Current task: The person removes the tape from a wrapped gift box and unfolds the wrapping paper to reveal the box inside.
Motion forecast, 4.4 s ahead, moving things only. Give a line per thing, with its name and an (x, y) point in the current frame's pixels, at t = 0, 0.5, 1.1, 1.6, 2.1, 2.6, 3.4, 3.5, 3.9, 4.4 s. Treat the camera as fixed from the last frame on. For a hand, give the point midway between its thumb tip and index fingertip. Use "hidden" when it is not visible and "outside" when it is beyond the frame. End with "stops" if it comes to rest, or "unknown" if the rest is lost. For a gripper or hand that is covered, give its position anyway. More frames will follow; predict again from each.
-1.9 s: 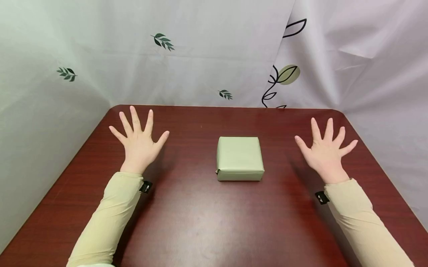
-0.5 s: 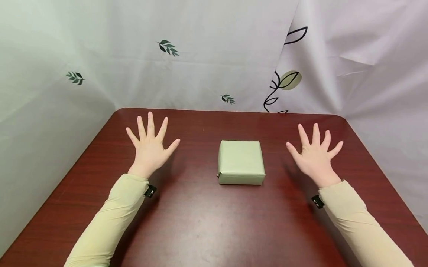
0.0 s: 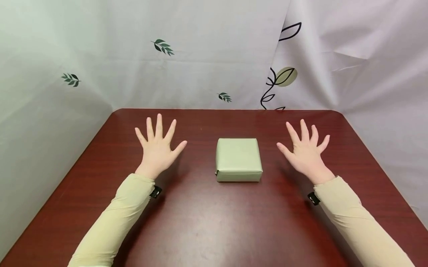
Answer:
gift box wrapped in light green paper: (239, 159) (239, 159) (239, 159) (239, 158) (239, 158) (237, 151) (236, 145) (236, 144) (234, 132) (239, 140)
left hand: (177, 132) (213, 146) (223, 166) (223, 166) (224, 165) (220, 156) (221, 146) (221, 143) (212, 129) (213, 124)
right hand: (282, 132) (256, 147) (249, 167) (250, 168) (250, 167) (248, 161) (247, 154) (247, 152) (250, 132) (255, 119)

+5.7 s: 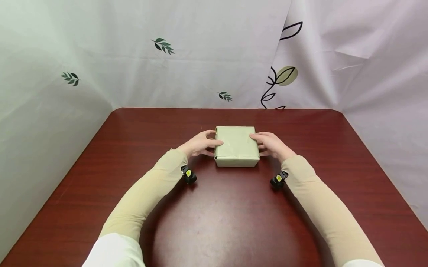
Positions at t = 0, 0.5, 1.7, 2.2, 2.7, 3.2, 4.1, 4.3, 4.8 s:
left hand: (216, 137) (215, 137) (223, 138) (224, 142) stops

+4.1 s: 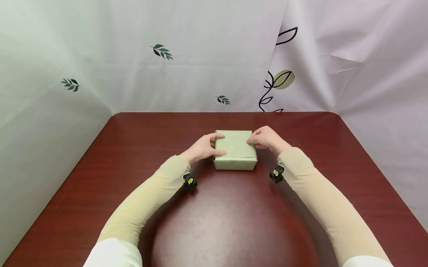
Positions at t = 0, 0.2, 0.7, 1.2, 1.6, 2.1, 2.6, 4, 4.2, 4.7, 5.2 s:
left hand: (223, 145) (223, 145) (223, 145) (223, 145) (220, 142) (220, 140) (240, 145) (242, 147) (242, 146) (247, 156) (254, 159)
right hand: (247, 143) (247, 143) (248, 142) (251, 141) (253, 141) (254, 141) (254, 141) (263, 140) (263, 140) (262, 141) (266, 140)

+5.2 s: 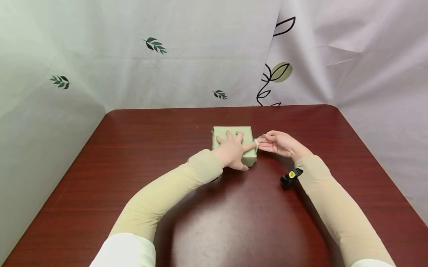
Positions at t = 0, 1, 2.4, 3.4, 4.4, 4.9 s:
gift box wrapped in light green paper: (234, 146) (234, 146) (233, 146) (236, 149) (242, 150) (242, 150)
left hand: (252, 156) (252, 148) (219, 130) (216, 139) (225, 144) (226, 132)
right hand: (264, 136) (274, 132) (248, 148) (252, 137) (248, 131) (247, 131)

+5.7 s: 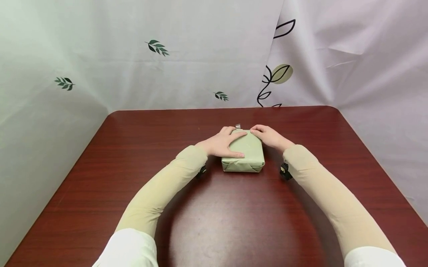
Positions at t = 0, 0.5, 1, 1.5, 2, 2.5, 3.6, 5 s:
right hand: (248, 132) (256, 125) (251, 142) (250, 144) stops

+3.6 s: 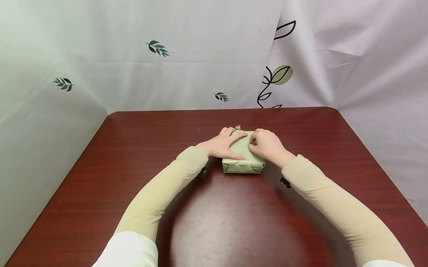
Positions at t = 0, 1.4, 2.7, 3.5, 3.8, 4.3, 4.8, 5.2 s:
right hand: (249, 145) (249, 146) (253, 145) (257, 143) (258, 142) (259, 143) stops

